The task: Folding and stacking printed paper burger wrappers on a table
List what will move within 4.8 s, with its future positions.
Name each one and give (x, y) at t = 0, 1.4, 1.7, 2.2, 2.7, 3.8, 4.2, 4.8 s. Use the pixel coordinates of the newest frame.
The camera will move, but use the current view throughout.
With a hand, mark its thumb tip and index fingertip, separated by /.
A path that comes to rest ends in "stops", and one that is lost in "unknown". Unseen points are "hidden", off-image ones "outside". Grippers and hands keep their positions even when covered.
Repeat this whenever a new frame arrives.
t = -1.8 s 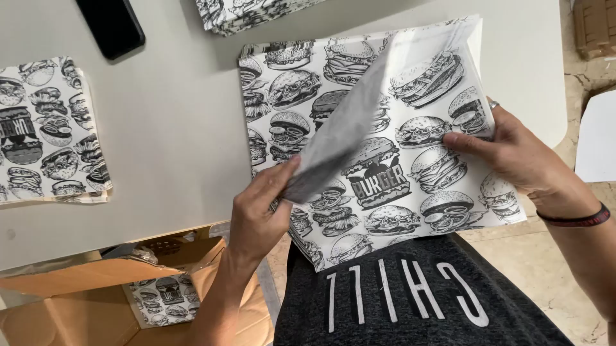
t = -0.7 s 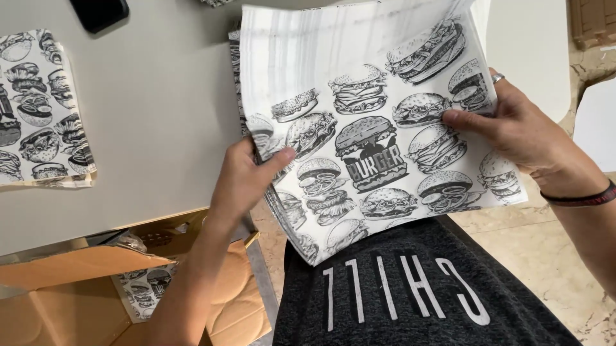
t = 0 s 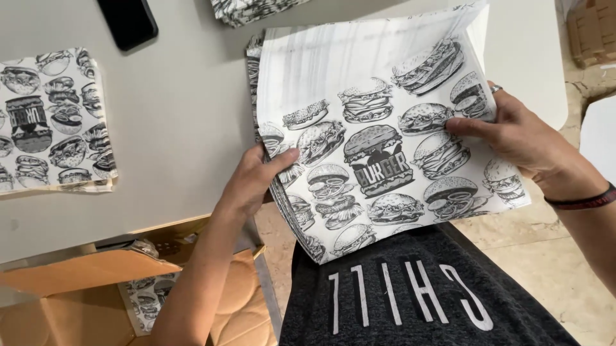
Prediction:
bunch of burger-print paper wrappers: (380, 135) (379, 129) (362, 149) (375, 126) (375, 123) (358, 137) (359, 124) (365, 121)
right hand: (448, 123)/(441, 116) (455, 117)/(471, 127) (464, 144)/(442, 102) (454, 114)/(454, 105) (455, 99)/(466, 105) (457, 111)/(431, 73) (444, 84)/(442, 68) (440, 81)/(454, 80)

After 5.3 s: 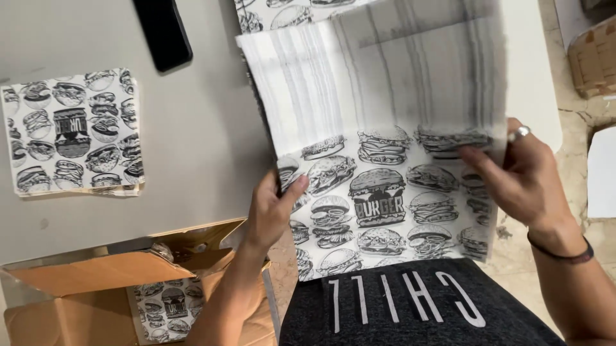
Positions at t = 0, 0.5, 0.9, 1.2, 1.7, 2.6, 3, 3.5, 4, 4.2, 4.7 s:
bunch of burger-print paper wrappers: (380, 144) (414, 142) (431, 223) (434, 231) (422, 231) (396, 202) (402, 203) (396, 209) (394, 196) stops
left hand: (306, 180)/(308, 173) (311, 207)/(311, 205) (313, 254)/(278, 213) (293, 238)/(262, 175) (318, 226)/(286, 179) (324, 218)/(319, 202) (332, 222)/(307, 187) (327, 226)/(314, 192) (322, 194)/(312, 157) (319, 186)/(306, 150) (354, 183)/(354, 154)
right hand: (465, 154)/(477, 156) (538, 178)/(584, 148) (510, 224)/(536, 165) (516, 230)/(531, 166) (479, 207)/(481, 163) (464, 191)/(466, 191) (459, 192)/(456, 194) (461, 196)/(482, 200) (479, 169)/(498, 196) (473, 177)/(489, 194) (491, 206)/(501, 210)

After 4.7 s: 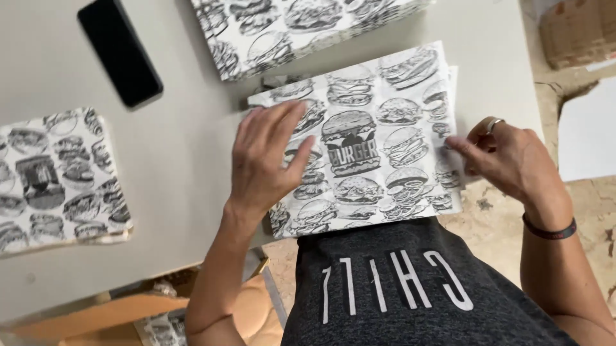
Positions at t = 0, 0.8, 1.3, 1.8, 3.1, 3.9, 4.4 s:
bunch of burger-print paper wrappers: (354, 144) (358, 151) (359, 155) (359, 152) (356, 156) (363, 158) (366, 161)
left hand: (312, 137)/(302, 104) (362, 118)/(350, 70) (350, 119)/(329, 88) (347, 113)/(323, 84) (341, 114)/(321, 91) (290, 125)/(286, 103) (307, 145)/(270, 92)
right hand: (452, 144)/(466, 150) (451, 205)/(435, 214) (449, 191)/(448, 202) (466, 144)/(460, 127) (361, 102)/(353, 70) (376, 157)/(357, 144) (378, 146)/(356, 137)

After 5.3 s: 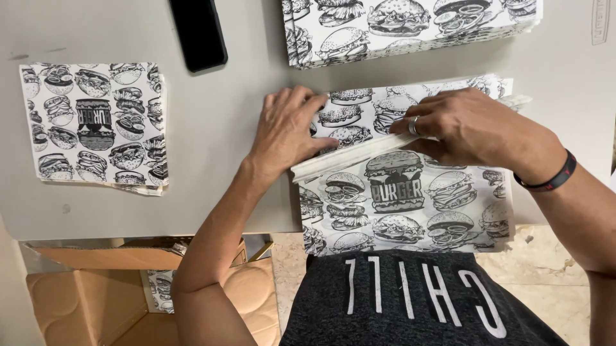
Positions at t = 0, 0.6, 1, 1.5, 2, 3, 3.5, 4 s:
left hand: (337, 148)/(324, 97) (329, 146)/(311, 120) (315, 146)/(308, 112) (301, 154)/(312, 148) (304, 130)/(309, 124) (310, 144)/(295, 135) (295, 146)/(297, 142) (309, 171)/(311, 158)
right hand: (411, 148)/(390, 133) (397, 138)/(378, 116) (398, 140)/(381, 124) (387, 147)/(362, 84) (397, 171)/(392, 162) (383, 148)/(373, 130) (383, 149)/(378, 134) (393, 159)/(375, 142)

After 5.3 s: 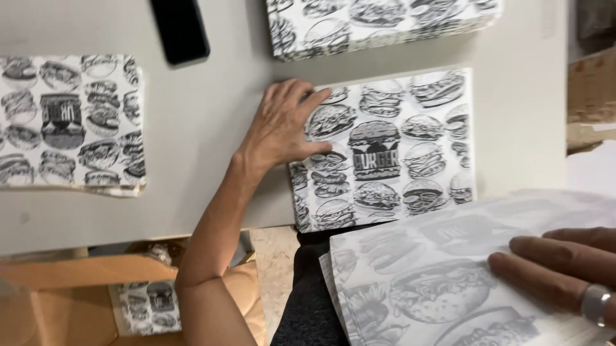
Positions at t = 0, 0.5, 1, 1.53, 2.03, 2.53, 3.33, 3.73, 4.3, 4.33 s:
bunch of burger-print paper wrappers: hidden hidden (493, 278) (491, 271) (437, 219) (375, 158) (372, 154) stops
left hand: (331, 151)/(330, 95) (339, 152)/(331, 92) (322, 166)/(327, 117) (318, 163)/(336, 128) (323, 169)/(351, 118) (322, 226)/(316, 193) (295, 175)/(273, 148) (418, 109)/(402, 61) (417, 111)/(426, 73) (417, 108)/(424, 71)

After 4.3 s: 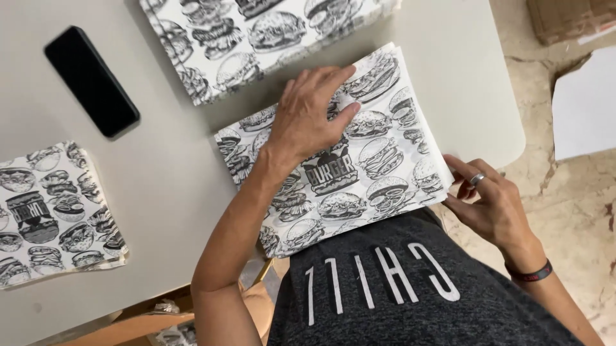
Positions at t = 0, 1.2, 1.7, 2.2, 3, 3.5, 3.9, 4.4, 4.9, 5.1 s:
left hand: (355, 109)/(351, 69) (339, 153)/(323, 123) (363, 104)/(344, 71) (363, 106)/(346, 71) (354, 103)/(344, 76) (349, 111)/(343, 121) (352, 111)/(342, 84) (356, 114)/(346, 109) (347, 109)/(356, 88) (346, 126)/(354, 116)
right hand: (444, 195)/(447, 157) (413, 102)/(408, 80) (391, 95)/(385, 61) (390, 90)/(384, 64) (410, 70)/(405, 42) (394, 78)/(378, 57) (409, 71)/(399, 44) (402, 91)/(386, 75) (389, 98)/(386, 96) (387, 99)/(391, 102)

